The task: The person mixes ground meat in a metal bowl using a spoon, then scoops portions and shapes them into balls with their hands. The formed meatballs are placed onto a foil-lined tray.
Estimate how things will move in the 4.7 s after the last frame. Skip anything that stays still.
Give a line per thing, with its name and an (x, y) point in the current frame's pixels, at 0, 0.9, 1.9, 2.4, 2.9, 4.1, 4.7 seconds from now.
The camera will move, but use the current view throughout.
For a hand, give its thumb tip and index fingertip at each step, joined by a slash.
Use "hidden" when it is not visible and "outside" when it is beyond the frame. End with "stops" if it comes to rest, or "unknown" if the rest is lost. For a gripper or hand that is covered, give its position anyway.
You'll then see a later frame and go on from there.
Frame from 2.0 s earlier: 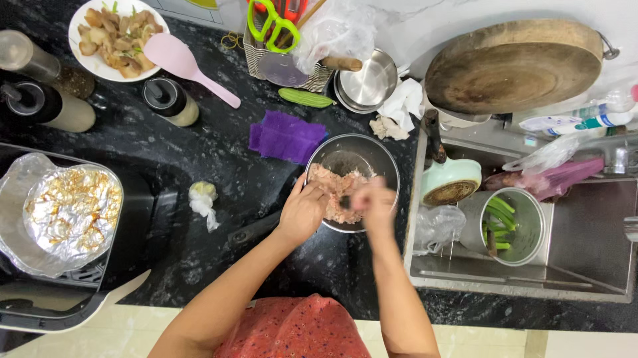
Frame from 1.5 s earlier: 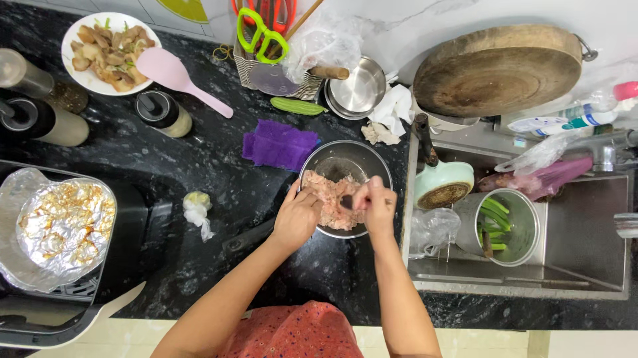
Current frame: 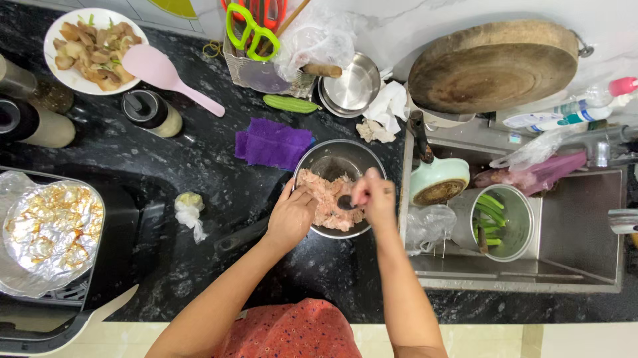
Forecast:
black frying pan: (340, 189) (340, 188) (336, 200) (336, 200) (333, 196) (334, 200) (337, 201)
metal spoon: (349, 201) (349, 199) (343, 184) (344, 195) (351, 213) (340, 198) (349, 192)
right hand: (371, 171)/(357, 201) (363, 157)/(354, 187) (388, 139)/(368, 170) (388, 159)/(369, 191) (377, 158)/(363, 183) (374, 159)/(361, 191) (369, 152)/(348, 182)

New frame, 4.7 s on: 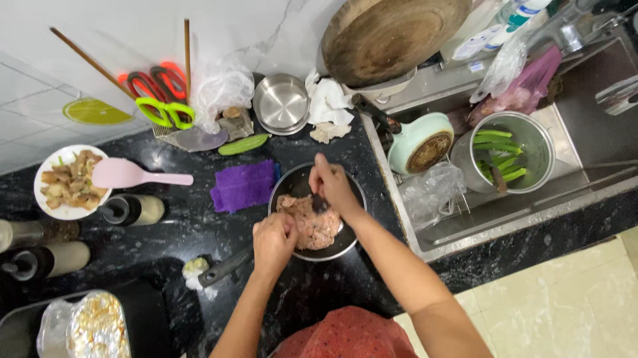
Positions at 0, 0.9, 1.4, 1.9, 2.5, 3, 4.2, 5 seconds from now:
metal spoon: (319, 200) (311, 222) (323, 207) (337, 219) (312, 221) (323, 235) (321, 210) (290, 208)
left hand: (295, 223)/(291, 224) (287, 220)/(286, 216) (287, 222)/(286, 220) (284, 221)/(285, 216) (284, 219)/(284, 214) (288, 224)/(284, 210) (276, 221)/(281, 209) (267, 220)/(272, 208)
right hand: (319, 157)/(316, 190) (317, 167)/(315, 201) (337, 161)/(332, 196) (332, 169)/(327, 197) (318, 175)/(314, 204) (346, 252)/(337, 239) (320, 219)/(317, 201) (304, 233)/(299, 226)

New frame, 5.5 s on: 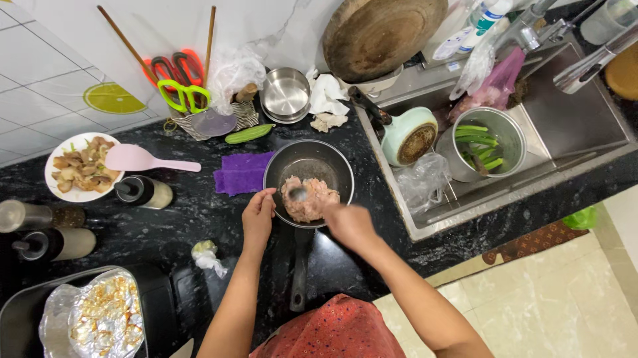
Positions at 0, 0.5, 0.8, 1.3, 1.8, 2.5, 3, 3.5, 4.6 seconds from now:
metal spoon: (305, 198) (329, 217) (339, 202) (313, 202) (323, 200) (307, 214) (316, 204) (318, 189) (317, 187)
raw ground meat: (311, 199) (305, 203) (305, 200) (298, 198) (300, 197) (304, 206) (304, 194) (302, 195) (308, 199)
left hand: (270, 197)/(276, 192) (274, 199)/(274, 192) (274, 200)/(275, 191) (302, 216)/(298, 209) (285, 209)/(278, 189) (281, 199)/(282, 180) stops
right hand: (325, 217)/(318, 208) (341, 217)/(330, 210) (352, 204)/(349, 205) (327, 208)/(320, 202) (342, 199)/(337, 195) (331, 230)/(321, 220) (331, 203)/(324, 201) (337, 200)/(329, 196) (333, 206)/(319, 202)

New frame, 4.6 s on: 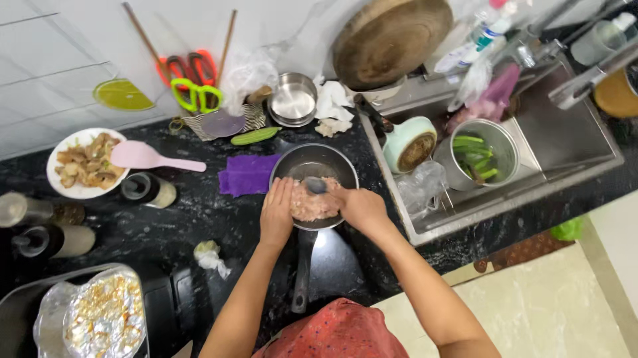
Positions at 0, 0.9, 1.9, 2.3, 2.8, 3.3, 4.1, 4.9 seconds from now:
metal spoon: (324, 190) (318, 195) (310, 182) (312, 184) (308, 200) (307, 185) (316, 210) (321, 197)
right hand: (339, 209)/(325, 204) (322, 205)/(324, 199) (318, 209)/(314, 196) (328, 202)/(324, 195) (318, 205)/(313, 201) (322, 203)/(318, 197) (340, 215)/(325, 207) (340, 200)/(328, 196)

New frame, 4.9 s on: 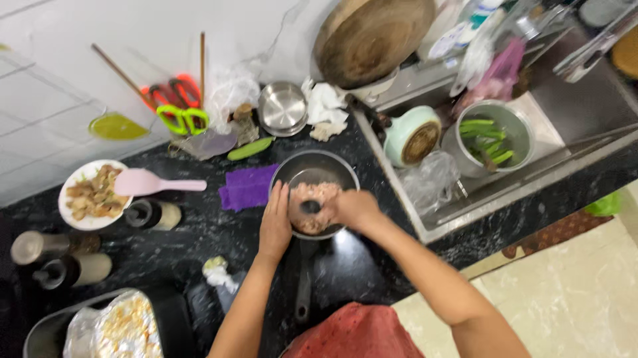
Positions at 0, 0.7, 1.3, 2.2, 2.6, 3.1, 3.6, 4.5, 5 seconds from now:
metal spoon: (316, 207) (324, 214) (327, 219) (317, 205) (315, 212) (335, 205) (328, 222) (331, 213) (357, 184)
right hand: (335, 208)/(323, 205) (347, 220)/(334, 214) (342, 219)/(334, 220) (340, 211)/(333, 207) (336, 213)/(329, 210) (345, 213)/(336, 209) (347, 219)/(335, 216) (344, 212)/(337, 211) (372, 184)/(366, 187)

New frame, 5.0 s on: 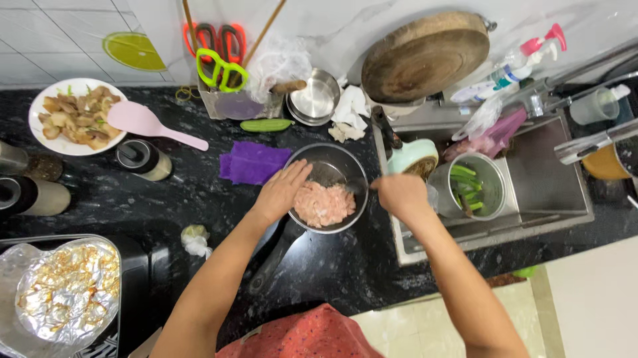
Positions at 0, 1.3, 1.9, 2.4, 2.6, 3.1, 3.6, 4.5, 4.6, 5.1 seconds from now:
metal spoon: (367, 186) (339, 188) (338, 185) (337, 184) (340, 183) (360, 194) (346, 192) (335, 206) (333, 210) (342, 196)
raw ground meat: (322, 204) (316, 192) (315, 196) (317, 193) (317, 194) (323, 193) (322, 196) stops
right hand: (383, 191)/(375, 192) (360, 196)/(349, 188) (351, 195)/(343, 193) (350, 195)/(343, 190) (348, 201)/(343, 201) (372, 197)/(368, 194) (365, 213)/(356, 201) (356, 220)/(341, 213) (352, 216)/(339, 209) (354, 213)/(347, 209)

